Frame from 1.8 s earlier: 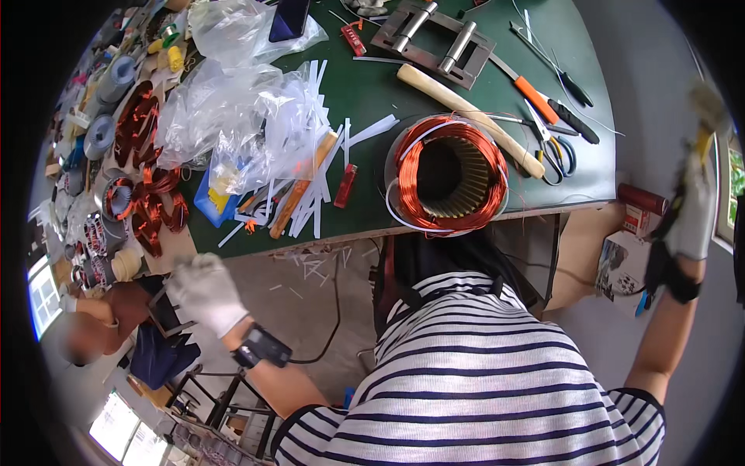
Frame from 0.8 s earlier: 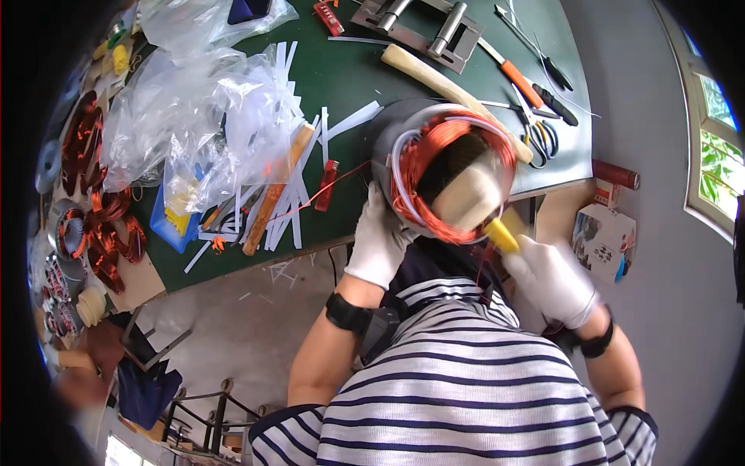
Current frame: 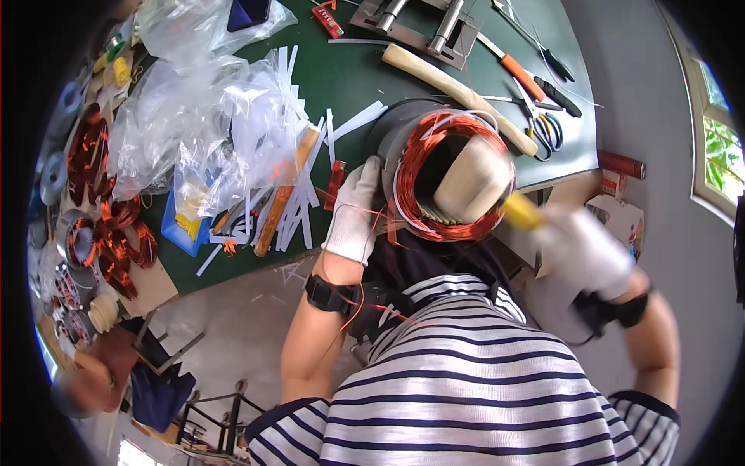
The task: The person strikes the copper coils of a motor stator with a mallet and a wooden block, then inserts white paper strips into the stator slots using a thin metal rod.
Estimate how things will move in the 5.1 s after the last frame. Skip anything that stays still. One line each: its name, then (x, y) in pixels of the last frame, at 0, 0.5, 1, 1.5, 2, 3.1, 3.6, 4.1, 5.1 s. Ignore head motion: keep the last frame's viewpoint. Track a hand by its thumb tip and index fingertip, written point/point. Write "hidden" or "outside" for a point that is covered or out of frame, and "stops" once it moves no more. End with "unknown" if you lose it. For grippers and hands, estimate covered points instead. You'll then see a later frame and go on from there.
motor stator with copper coils: (445, 171) (444, 170) (443, 165) (439, 175) (446, 172) (447, 172) (447, 173) (446, 168) (470, 166)
mallet with yellow handle: (517, 210) (628, 109) (547, 188) (513, 216) (493, 216) (502, 222) (549, 164) (569, 144) (527, 178)
left hand: (369, 163)/(386, 167) (374, 180)/(384, 172) (366, 166)/(387, 163) (358, 166)/(380, 165) (366, 169)/(384, 170) (381, 204)/(398, 191) (386, 173)/(381, 164) (366, 160)/(386, 159) (434, 131)/(457, 100)
right hand: (573, 201)/(574, 211) (619, 167)/(603, 177) (600, 201)/(582, 205) (539, 228)/(546, 235) (517, 250)/(523, 241) (556, 217)/(555, 221) (575, 181)/(576, 193) (548, 188)/(546, 199) (534, 216)/(513, 197)

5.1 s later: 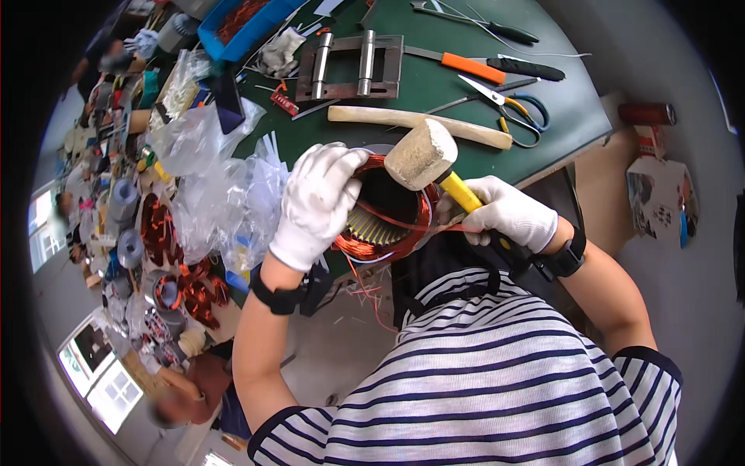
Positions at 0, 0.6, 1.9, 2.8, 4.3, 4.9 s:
motor stator with copper coils: (380, 205) (381, 200) (381, 200) (391, 205) (421, 210) (432, 199)
mallet with yellow handle: (458, 190) (486, 147) (481, 104) (486, 189) (487, 203) (508, 193)
long pale wooden block: (417, 120) (417, 120) (442, 129) (174, 188) (268, 83) (339, 199)
left hand: (345, 186)/(350, 155) (357, 271)/(315, 247) (195, 378)/(177, 337) (51, 212)/(69, 128) (252, 6)/outside (429, 174)/(487, 90)
right hand: (473, 228)/(449, 213) (484, 173)/(468, 165) (479, 139)/(472, 133) (459, 199)/(449, 199) (474, 217)/(457, 213) (531, 181)/(526, 196)

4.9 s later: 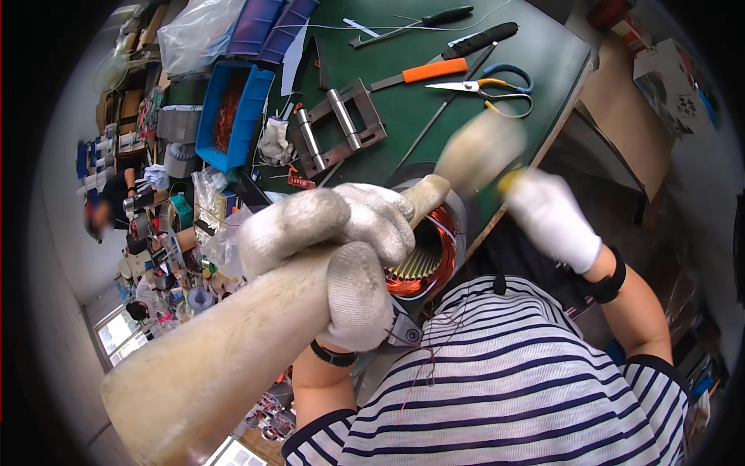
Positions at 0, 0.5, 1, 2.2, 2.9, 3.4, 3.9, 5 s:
motor stator with copper coils: (421, 239) (421, 239) (421, 239) (371, 234) (397, 234) (409, 233) stops
mallet with yellow handle: (509, 182) (465, 59) (528, 165) (367, 171) (442, 168) (413, 39) (360, 149) (435, 136)
long pale wooden block: (291, 297) (279, 293) (293, 275) (247, 311) (248, 280) (250, 209) (251, 274) (230, 235)
left hand: (324, 264)/(322, 181) (236, 287)/(211, 247) (288, 277)/(298, 208) (209, 401)/(203, 358) (205, 342)/(191, 296) (225, 256)/(222, 221) (218, 316)/(212, 291) (226, 266)/(229, 214)
right hand: (522, 158)/(529, 173) (448, 102)/(468, 123) (539, 166)/(539, 182) (375, 195)/(388, 171) (443, 185)/(447, 174) (417, 44)/(430, 63) (351, 119)/(365, 119) (422, 133)/(445, 129)

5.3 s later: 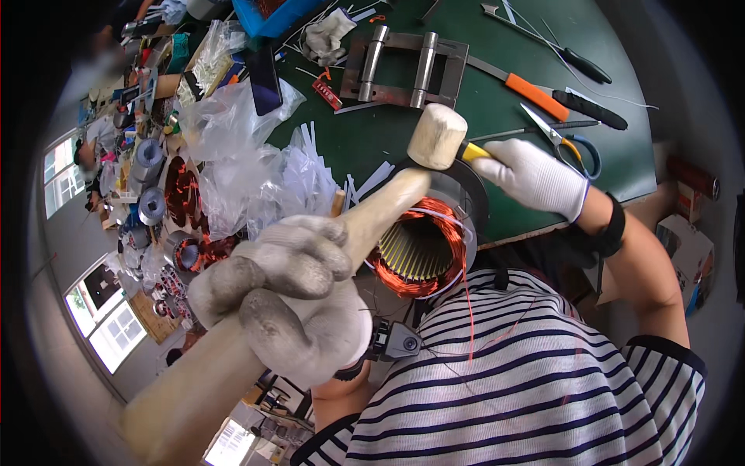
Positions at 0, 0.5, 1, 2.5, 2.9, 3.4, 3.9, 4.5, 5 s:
mallet with yellow handle: (471, 153) (409, 156) (509, 161) (473, 73) (367, 83) (415, 88) (474, 57) (450, 164) (449, 136)
long pale wooden block: (291, 297) (244, 338) (390, 316) (240, 271) (236, 300) (242, 302) (262, 290) (252, 303) (268, 295)
left hand: (229, 313)/(255, 271) (199, 377)/(209, 345) (298, 450)/(331, 372) (197, 319)/(204, 262) (222, 341)/(222, 294) (221, 348)/(223, 305) (220, 315)/(245, 272) (214, 333)/(229, 290) (232, 344)/(263, 301)
right hand: (478, 169)/(489, 168) (411, 186)/(425, 164) (503, 180)/(510, 189) (475, 72)/(488, 84) (363, 85)/(390, 90) (415, 84)/(436, 88) (467, 104)/(478, 111) (448, 196)/(450, 171) (444, 103)/(460, 109)

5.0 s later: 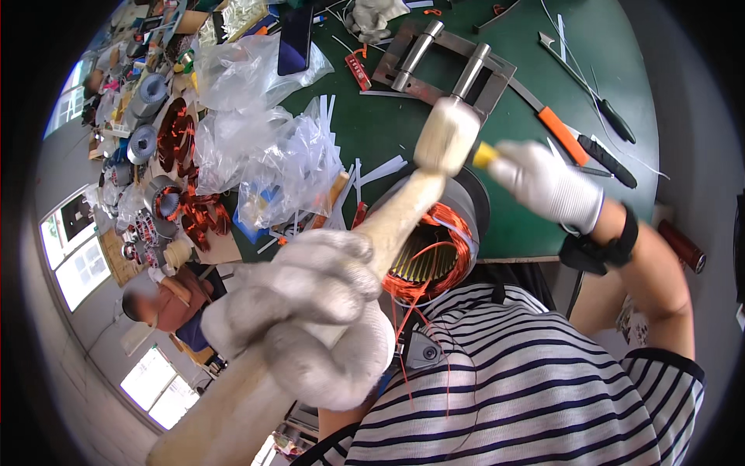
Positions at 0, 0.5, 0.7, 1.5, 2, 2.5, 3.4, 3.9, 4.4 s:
motor stator with copper coils: (428, 242) (428, 242) (428, 242) (434, 264) (426, 228) (426, 228) (423, 232) stops
mallet with yellow handle: (483, 155) (549, 115) (596, 108) (599, 126) (614, 147) stops
long pale wooden block: (314, 312) (233, 260) (245, 165) (371, 14) stops
left hand: (249, 353)/(297, 311) (164, 281)/(183, 265) (166, 187)/(186, 175) (405, 163)/(417, 139) (313, 275)/(315, 266) (397, 324)/(398, 317) (433, 290)/(416, 271) (319, 348)/(355, 320) (340, 275)/(339, 270)
right hand: (494, 125)/(503, 133) (551, 130)/(556, 133) (594, 116)/(600, 116) (592, 147)/(607, 145) (494, 282)/(494, 290) (509, 318)/(507, 322) (510, 295)/(497, 293) (522, 292)/(515, 292) (551, 302)/(558, 294)

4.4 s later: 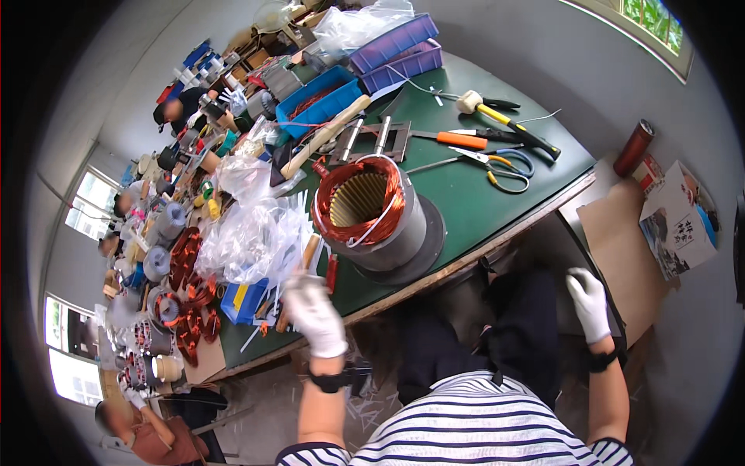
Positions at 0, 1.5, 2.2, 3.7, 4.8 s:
thin metal rod: (448, 161) (443, 120) (464, 165) (469, 173) (335, 258)
left hand: (303, 281)/(303, 279) (374, 279)/(368, 276) (320, 318)/(308, 311) (368, 383)/(360, 375) (275, 313)/(273, 305)
right hand: (570, 280)/(571, 272) (500, 153)/(493, 144) (511, 208)/(508, 210) (507, 210)/(504, 207) (351, 303)/(348, 305)

